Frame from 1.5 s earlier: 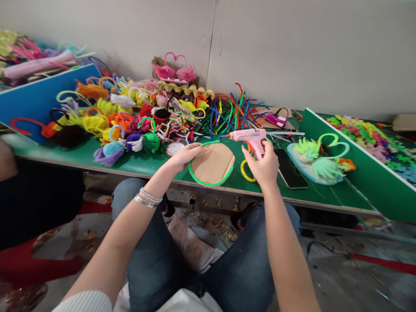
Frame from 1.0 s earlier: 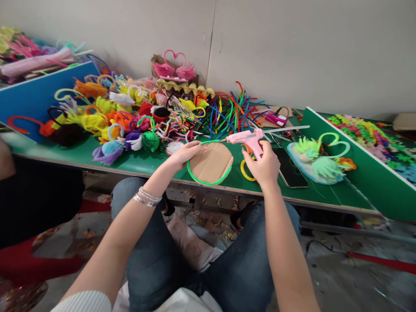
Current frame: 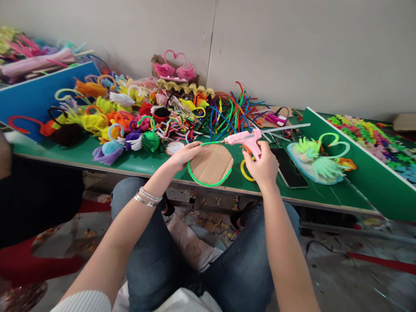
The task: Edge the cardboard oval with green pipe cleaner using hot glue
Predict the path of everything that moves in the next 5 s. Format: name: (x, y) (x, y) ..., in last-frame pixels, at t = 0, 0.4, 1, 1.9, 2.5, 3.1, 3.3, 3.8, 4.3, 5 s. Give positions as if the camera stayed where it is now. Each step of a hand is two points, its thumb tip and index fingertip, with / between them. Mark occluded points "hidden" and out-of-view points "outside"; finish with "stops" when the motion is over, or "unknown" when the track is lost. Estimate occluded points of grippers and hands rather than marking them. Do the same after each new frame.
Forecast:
cardboard oval with green pipe cleaner edging: (211, 165) (210, 164) (210, 164) (209, 165) (208, 161) (210, 169) (211, 172) stops
pink hot glue gun: (246, 140) (247, 140) (248, 140) (248, 138) (250, 142) (240, 148) stops
left hand: (208, 149)/(206, 149) (208, 149)/(205, 149) (208, 149)/(205, 149) (207, 149)/(205, 148) (204, 145)/(204, 144) (210, 152)/(207, 152) (211, 156)/(209, 156) stops
right hand: (245, 152)/(252, 145) (246, 152)/(253, 145) (246, 151)/(253, 144) (246, 151)/(255, 143) (243, 150)/(253, 148) (242, 147)/(244, 146) (235, 146)/(232, 146) unknown

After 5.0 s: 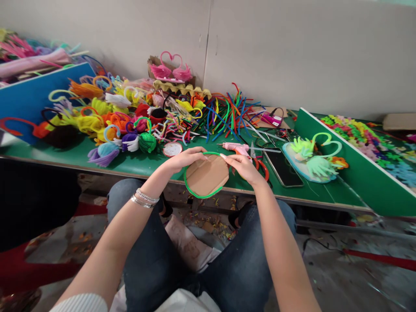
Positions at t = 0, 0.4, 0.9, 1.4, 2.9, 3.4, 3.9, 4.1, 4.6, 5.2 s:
cardboard oval with green pipe cleaner edging: (207, 175) (207, 175) (207, 175) (208, 173) (218, 180) (217, 180) (216, 181) stops
left hand: (207, 159)/(208, 158) (207, 159)/(206, 158) (209, 159)/(206, 159) (208, 158)/(206, 158) (212, 166)/(210, 165) (213, 156)/(213, 158) stops

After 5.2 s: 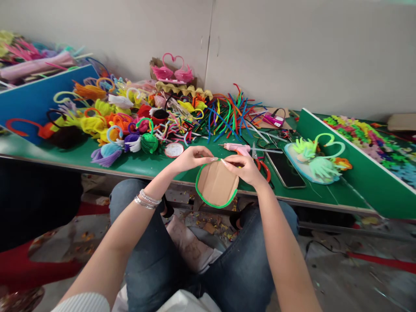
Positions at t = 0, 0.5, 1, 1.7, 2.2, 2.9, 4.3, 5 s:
cardboard oval with green pipe cleaner edging: (217, 184) (217, 184) (216, 184) (215, 186) (215, 185) (217, 184) (218, 181) (218, 175)
left hand: (215, 160)/(212, 160) (215, 160)/(213, 160) (215, 163)/(212, 160) (214, 163)/(211, 161) (214, 162)/(212, 160) (213, 161)/(213, 161) (213, 153)/(214, 158) (213, 179)/(214, 159)
right hand: (222, 164)/(219, 165) (222, 164)/(219, 166) (221, 165)/(219, 166) (221, 165)/(218, 167) (220, 165)/(217, 166) (223, 164)/(220, 167) (225, 161)/(221, 163) (227, 158)/(223, 158)

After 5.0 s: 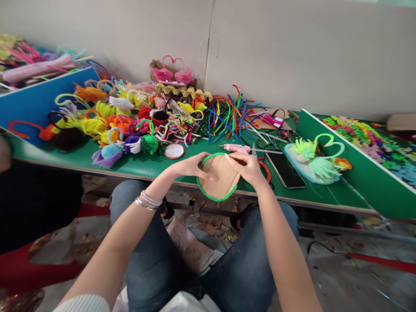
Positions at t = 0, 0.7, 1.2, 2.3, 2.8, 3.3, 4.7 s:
cardboard oval with green pipe cleaner edging: (218, 176) (216, 173) (217, 175) (216, 171) (218, 159) stops
left hand: (213, 180)/(214, 160) (216, 174)/(211, 167) (217, 175)/(216, 166) (216, 170)/(215, 161) (217, 163)/(217, 159) (212, 163)/(220, 157) (213, 165)/(223, 154)
right hand: (227, 159)/(223, 158) (226, 159)/(223, 159) (227, 156)/(223, 157) (234, 151)/(234, 145) (235, 159)/(229, 152) (229, 164)/(225, 155) (228, 161)/(229, 158)

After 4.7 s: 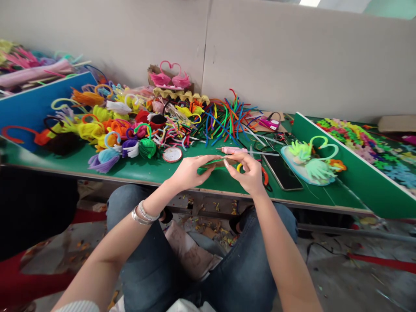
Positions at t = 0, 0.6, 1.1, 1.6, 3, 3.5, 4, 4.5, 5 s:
left hand: (211, 168)/(221, 157) (214, 167)/(220, 158) (214, 168)/(216, 161) (214, 169)/(218, 162) (211, 173)/(218, 166) stops
right hand: (225, 165)/(226, 161) (222, 167)/(224, 162) (223, 168)/(222, 163) (222, 168)/(223, 164) (222, 172)/(217, 166) stops

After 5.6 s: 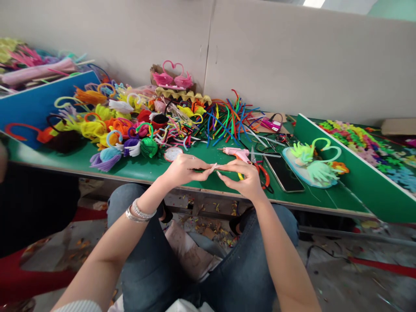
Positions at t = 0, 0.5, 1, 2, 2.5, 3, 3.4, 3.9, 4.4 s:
cardboard oval with green pipe cleaner edging: (214, 169) (215, 168) (216, 168) (215, 164) (219, 161) stops
left hand: (212, 169)/(213, 170) (212, 174)/(215, 168) (209, 173)/(218, 168) (209, 166)/(217, 159) (142, 117)/(153, 112) (190, 136)/(192, 143) (201, 147)/(205, 150) (201, 149)/(209, 143) (200, 152)/(208, 149)
right hand: (221, 175)/(215, 169) (222, 174)/(218, 168) (222, 174)/(218, 168) (226, 167)/(223, 160) (231, 162)/(229, 155) stops

